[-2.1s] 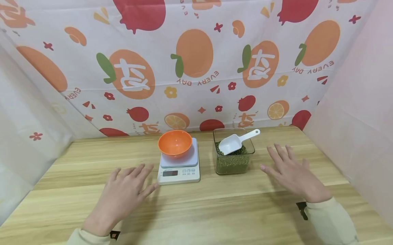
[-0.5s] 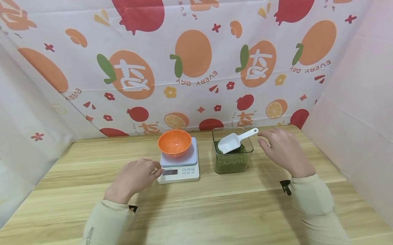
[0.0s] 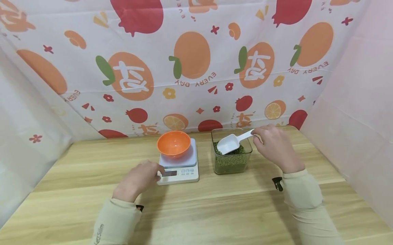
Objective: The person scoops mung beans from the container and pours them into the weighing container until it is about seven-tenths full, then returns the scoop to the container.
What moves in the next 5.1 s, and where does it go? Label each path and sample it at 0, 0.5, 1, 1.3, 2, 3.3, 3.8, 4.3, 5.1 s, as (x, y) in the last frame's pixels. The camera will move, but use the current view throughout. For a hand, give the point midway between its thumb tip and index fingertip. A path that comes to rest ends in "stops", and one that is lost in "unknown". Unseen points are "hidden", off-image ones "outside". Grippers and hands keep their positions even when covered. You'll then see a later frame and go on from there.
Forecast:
right hand: (245, 135) (239, 134) (232, 135) (232, 137) (228, 142) (228, 145) (230, 143) (232, 141) (234, 141)

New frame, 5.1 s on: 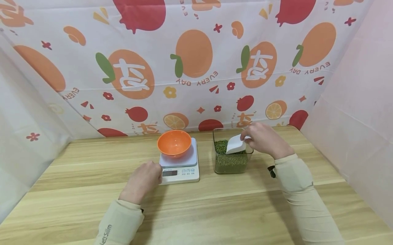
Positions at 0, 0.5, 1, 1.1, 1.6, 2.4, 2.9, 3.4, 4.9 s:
white plastic scoop: (237, 144) (238, 144) (238, 146) (238, 147) (236, 148) (232, 151) (230, 154) (230, 157) hidden
right hand: (235, 141) (235, 140) (234, 141) (233, 141) (231, 141) (225, 141) (217, 145) (219, 147) (225, 150)

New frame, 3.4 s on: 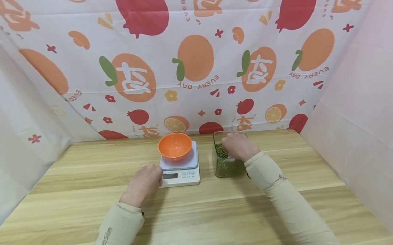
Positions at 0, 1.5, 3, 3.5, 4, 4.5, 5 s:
white plastic scoop: (230, 159) hidden hidden hidden (226, 157) (227, 151) (227, 147)

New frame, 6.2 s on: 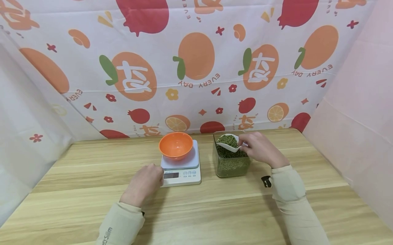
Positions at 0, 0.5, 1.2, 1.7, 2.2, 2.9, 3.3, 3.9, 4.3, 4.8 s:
white plastic scoop: (230, 142) (231, 141) (235, 136) (235, 137) (231, 137) (221, 131) (216, 129) (209, 129) (203, 125) (196, 132)
right hand: (230, 148) (232, 148) (237, 147) (237, 147) (235, 145) (224, 140) (219, 137) (213, 135) (207, 132) (199, 136)

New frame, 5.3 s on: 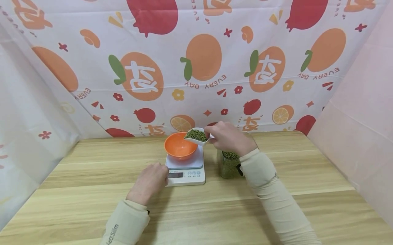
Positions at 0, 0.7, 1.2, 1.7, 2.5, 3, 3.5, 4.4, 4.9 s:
white plastic scoop: (198, 136) (197, 140) (197, 137) (197, 131) (196, 126) (197, 126) (204, 124) (215, 120) (226, 120)
right hand: (198, 140) (195, 143) (195, 138) (198, 129) (198, 126) (199, 126) (204, 126) (216, 124) (225, 126)

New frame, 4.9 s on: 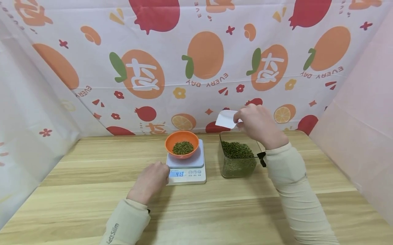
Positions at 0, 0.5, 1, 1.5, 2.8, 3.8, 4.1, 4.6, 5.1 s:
white plastic scoop: (227, 119) (234, 124) (237, 128) (239, 134) (244, 142) (245, 150) (245, 151) (245, 154) (242, 156)
right hand: (227, 125) (234, 128) (237, 130) (240, 134) (243, 141) (243, 146) (244, 148) (242, 148) (239, 150)

